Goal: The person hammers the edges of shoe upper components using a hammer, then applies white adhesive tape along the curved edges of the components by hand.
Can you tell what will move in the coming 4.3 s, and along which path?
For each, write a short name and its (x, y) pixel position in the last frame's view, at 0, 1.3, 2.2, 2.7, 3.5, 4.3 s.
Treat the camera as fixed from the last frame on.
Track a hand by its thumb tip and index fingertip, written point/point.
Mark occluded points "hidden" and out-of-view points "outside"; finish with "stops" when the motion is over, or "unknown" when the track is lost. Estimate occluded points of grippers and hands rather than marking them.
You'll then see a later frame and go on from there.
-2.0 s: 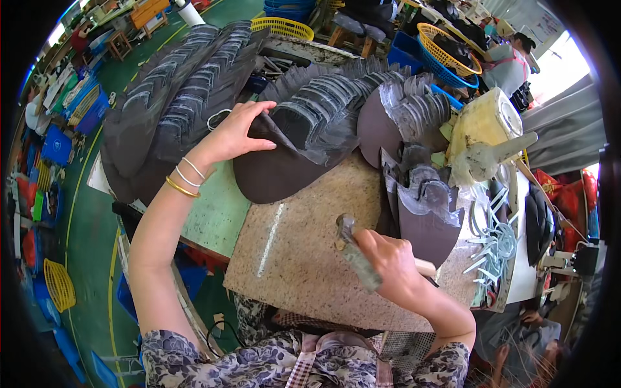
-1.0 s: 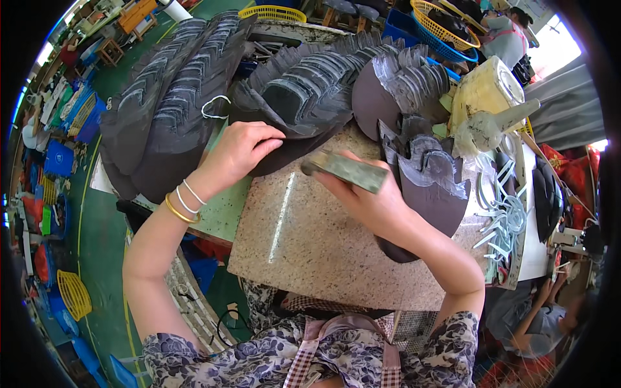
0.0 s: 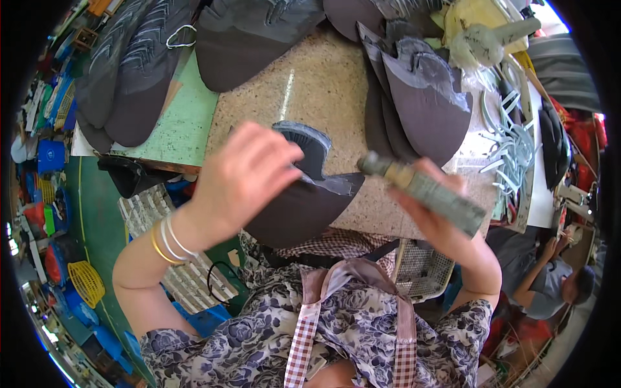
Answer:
hammer with wooden handle: (412, 184) (324, 251) (398, 191) (392, 186) stops
dark shoe upper: (296, 192) (279, 199) (286, 208) (284, 204) stops
left hand: (291, 175)/(293, 152) (263, 202)/(262, 190) (259, 215)/(274, 206) (273, 218)/(279, 208) (273, 202)/(277, 182) (272, 161)/(269, 138)
right hand: (393, 196)/(389, 178) (323, 246)/(331, 236) (403, 199)/(401, 177) (296, 217)/(301, 198) (310, 215)/(306, 199) (306, 234)/(309, 185)

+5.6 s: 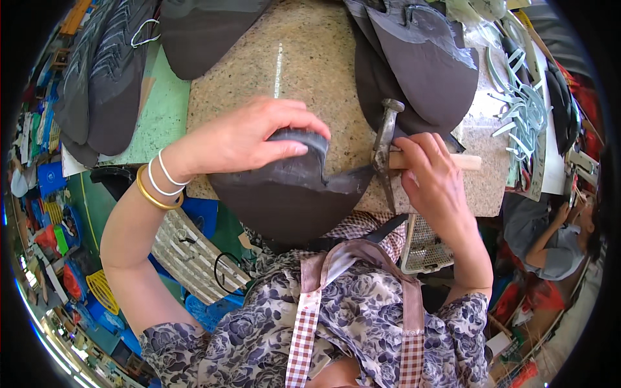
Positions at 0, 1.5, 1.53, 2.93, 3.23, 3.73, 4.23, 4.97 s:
hammer with wooden handle: (400, 160) (376, 171) (376, 172) (326, 175) (323, 175) (328, 173) (315, 156) (300, 163)
dark shoe upper: (289, 189) (295, 188) (295, 187) (275, 196) (267, 192) (268, 195) (255, 192) (257, 200)
left hand: (302, 152)/(318, 129) (302, 163)/(318, 151) (304, 162)/(319, 149) (269, 172)/(277, 158) (268, 164)/(271, 150) (270, 166)/(276, 154) (267, 171)/(261, 161) (266, 191)/(261, 170)
right hand: (408, 175)/(403, 145) (374, 193)/(371, 161) (374, 193)/(371, 162) (344, 176)/(336, 155) (343, 167)/(334, 152) (346, 177)/(334, 157) (325, 168)/(323, 149) (310, 169)/(311, 153)

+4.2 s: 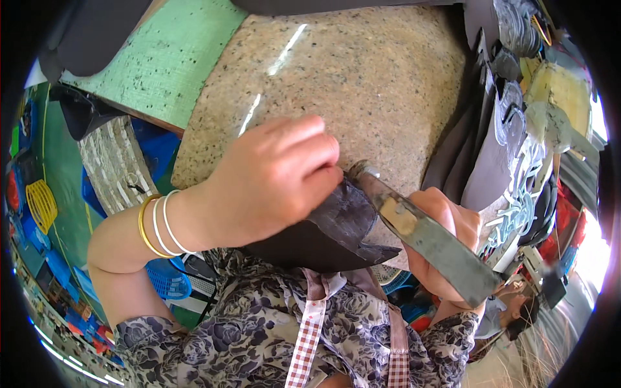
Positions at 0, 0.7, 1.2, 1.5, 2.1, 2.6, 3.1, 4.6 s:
hammer with wooden handle: (412, 228) (403, 227) (405, 214) (392, 220) (536, 165) outside outside (414, 255)
dark shoe upper: (320, 225) (331, 233) (335, 234) (332, 233) (466, 160) stops
dark shoe upper: (315, 5) (315, 5) (315, 5) (315, 5) (315, 5) outside hidden (302, 221)
left hand: (322, 187)/(326, 175) (306, 203)/(319, 185) (312, 216)/(327, 198) (310, 223)/(328, 204) outside outside unknown
right hand: (395, 224)/(407, 210) (384, 220)/(396, 208) (387, 211)/(394, 204) (387, 232)/(388, 203) (519, 173)/(529, 153) outside outside (398, 256)/(413, 235)

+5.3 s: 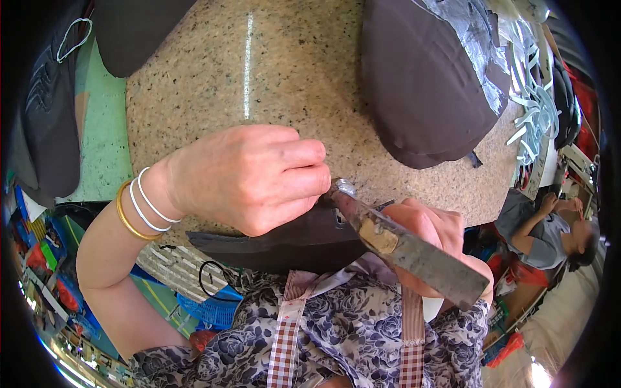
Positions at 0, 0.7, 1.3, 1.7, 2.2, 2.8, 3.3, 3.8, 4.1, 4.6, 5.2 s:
hammer with wooden handle: (398, 245) (399, 223) (390, 215) (381, 232) (377, 207) (349, 219) (350, 230) (353, 210) (331, 222) (422, 179) hidden
dark shoe upper: (291, 238) (291, 231) (291, 233) (295, 236) (295, 238) (291, 243) (298, 244) (304, 240) (301, 244) (300, 246) (452, 100)
left hand: (295, 194)/(298, 184) (294, 189)/(301, 178) (278, 198)/(288, 182) (270, 200)/(278, 185) (264, 204)/(259, 193) (253, 208)/(246, 189) (272, 219)/(262, 202) (278, 223)/(264, 210) (283, 224)/(271, 209) (288, 247)/(291, 238) outside
right hand: (380, 241)/(384, 220) (379, 224)/(392, 200) (373, 220)/(389, 205) (358, 217)/(365, 201) (360, 212)/(357, 198) (342, 220)/(337, 202) (329, 217)/(330, 213) (330, 217)/(328, 201) (326, 224)/(322, 212) (441, 204)/(438, 162) unknown

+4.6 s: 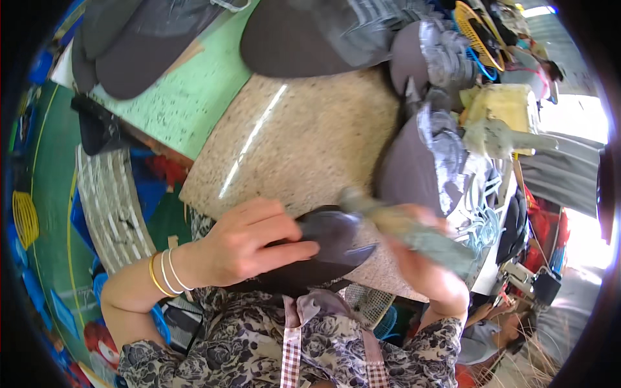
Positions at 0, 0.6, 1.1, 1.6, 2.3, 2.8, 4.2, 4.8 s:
hammer with wooden handle: (403, 228) (467, 103) (416, 61) (342, 41) (379, 255) (334, 271) (347, 243) (338, 242)
dark shoe upper: (310, 252) (424, 179) stops
dark shoe upper: (310, 37) (310, 37) (325, 46) hidden (265, 226) (263, 240) (269, 245) (268, 245)
left hand: (296, 253)/(310, 242) (343, 39)/(328, 17) (324, 43)/(316, 32) unknown
right hand: (410, 245)/(414, 220) (445, 96)/(446, 84) (392, 61)/(391, 49) (333, 53)/(345, 51) (363, 259)/(367, 243) (327, 271)/(333, 250) (325, 238)/(343, 228) (316, 240)/(319, 225)

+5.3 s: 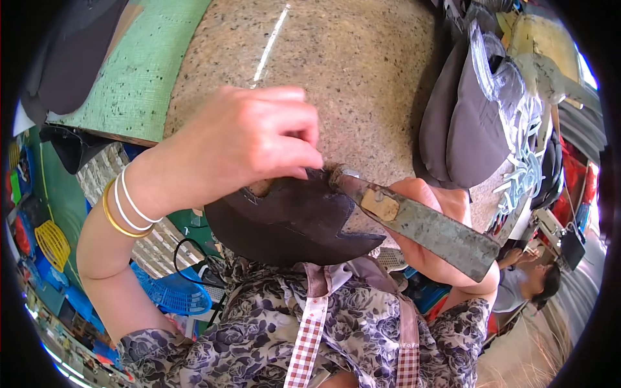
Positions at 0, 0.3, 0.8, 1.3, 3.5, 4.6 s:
hammer with wooden handle: (403, 217) (390, 213) (390, 206) (402, 194) outside (386, 282)
dark shoe upper: (291, 218) (297, 222) (317, 227) (326, 222) (455, 133) (455, 133)
left hand: (293, 174)/(308, 164) (290, 171)/(293, 161) (283, 192)/(298, 175) (286, 199)/(294, 175) unknown
right hand: (383, 220)/(389, 206) (366, 214)/(386, 201) (369, 211)/(377, 189) (370, 206)/(378, 184) outside (380, 266)/(388, 249)

